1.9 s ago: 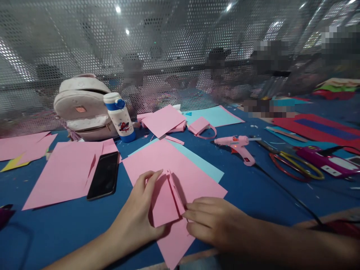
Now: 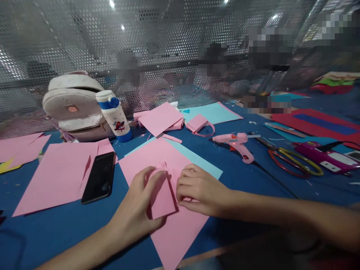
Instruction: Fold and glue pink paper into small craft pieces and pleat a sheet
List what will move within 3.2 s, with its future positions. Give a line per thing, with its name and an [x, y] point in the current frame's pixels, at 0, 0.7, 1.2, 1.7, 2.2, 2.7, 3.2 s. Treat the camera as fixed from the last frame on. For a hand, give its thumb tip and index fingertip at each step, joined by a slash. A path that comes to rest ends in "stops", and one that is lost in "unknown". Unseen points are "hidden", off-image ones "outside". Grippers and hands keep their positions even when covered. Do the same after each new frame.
small pink paper handbag with flap and strap: [165, 192] [165, 183] [164, 183] [165, 183] [169, 184] [168, 183] [166, 187]
pink hot glue gun: [235, 143] [235, 143] [235, 143] [235, 143] [235, 143] [231, 152] [206, 183]
left hand: [156, 211]/[165, 172] [166, 210]/[171, 201] [164, 205]/[177, 203] [164, 208]/[176, 199] [164, 210]/[177, 199] [162, 211]/[177, 203] [161, 214]/[181, 209]
right hand: [177, 201]/[182, 200] [179, 200]/[180, 200] [179, 200]/[180, 198] [183, 195]/[179, 193] [252, 155]/[256, 153] [224, 158]/[227, 166] [205, 195]/[213, 202]

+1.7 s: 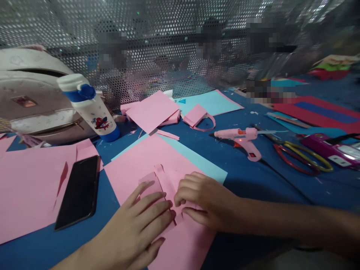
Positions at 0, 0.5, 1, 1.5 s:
pink hot glue gun: [241, 138] [241, 138] [248, 157] [218, 203]
left hand: [162, 230]/[177, 216] [162, 232]/[178, 217] [160, 234]/[178, 223] [159, 238]/[183, 230]
right hand: [184, 208]/[179, 208] [263, 154]/[266, 150] [239, 166]/[238, 172] [217, 221]/[225, 224]

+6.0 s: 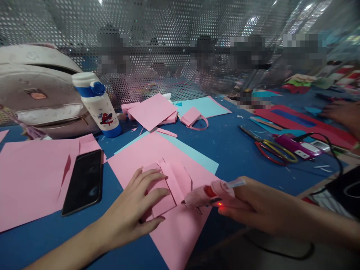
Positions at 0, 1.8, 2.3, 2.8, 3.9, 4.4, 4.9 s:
small pink paper handbag with flap and strap: [166, 188] [167, 188] [167, 188] [167, 187] [160, 179] [158, 175] [156, 173]
pink hot glue gun: [215, 196] [255, 170] [233, 136] stops
left hand: [159, 213]/[170, 197] [159, 211]/[169, 192] [159, 209]/[170, 190] [159, 210]/[170, 191] [155, 198]/[162, 178] [152, 194]/[158, 173] [151, 191]/[157, 171]
right hand: [216, 209]/[244, 212] [245, 179]/[240, 189] [227, 141]/[227, 149] [248, 151]/[253, 148] [185, 188]/[181, 175] [185, 180]/[181, 185] [183, 188]/[181, 190]

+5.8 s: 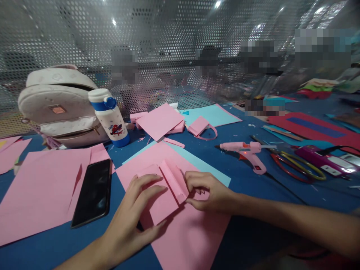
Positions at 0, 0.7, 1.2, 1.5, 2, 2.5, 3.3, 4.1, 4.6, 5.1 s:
small pink paper handbag with flap and strap: [165, 193] [166, 194] [167, 194] [165, 192] [164, 190] [165, 192] [166, 194] [162, 188] [156, 181] [157, 181]
left hand: [160, 213]/[167, 189] [158, 216]/[170, 197] [157, 217]/[169, 197] [157, 213]/[168, 194] stops
right hand: [188, 198]/[195, 200] [186, 204]/[191, 202] [182, 206]/[191, 201] [183, 204]/[193, 195] [196, 201]/[185, 207] [195, 200]/[185, 202] [193, 202]/[183, 201] [184, 190]/[177, 193] [185, 165]/[189, 169] [191, 158]/[200, 176]

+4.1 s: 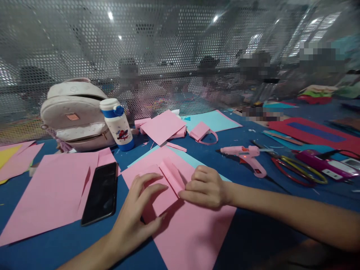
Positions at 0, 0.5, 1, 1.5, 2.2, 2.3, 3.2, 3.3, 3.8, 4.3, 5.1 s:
small pink paper handbag with flap and strap: [165, 188] [160, 182] [160, 182] [160, 182] [160, 182] [160, 182] [162, 182] [164, 182] [167, 189] stops
left hand: [157, 206]/[167, 188] [155, 199]/[161, 181] [154, 198]/[160, 181] [154, 199]/[160, 181] [153, 199]/[161, 181] [153, 199]/[161, 181] [160, 198]/[164, 181] [162, 199]/[165, 182] [164, 207]/[169, 186] stops
right hand: [186, 190]/[180, 193] [186, 167]/[190, 171] [191, 160]/[201, 178] [192, 162]/[206, 181] unknown

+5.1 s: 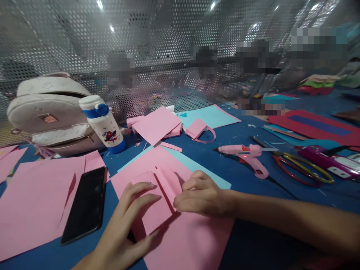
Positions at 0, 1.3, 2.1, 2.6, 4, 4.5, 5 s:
small pink paper handbag with flap and strap: [158, 200] [158, 199] [157, 198] [157, 198] [162, 210] [159, 200] [156, 194]
right hand: [184, 196]/[178, 208] [179, 196]/[176, 205] [185, 200]/[178, 208] [183, 201]/[178, 207] [192, 184]/[164, 179] [176, 215]/[160, 178] [175, 220]/[156, 189]

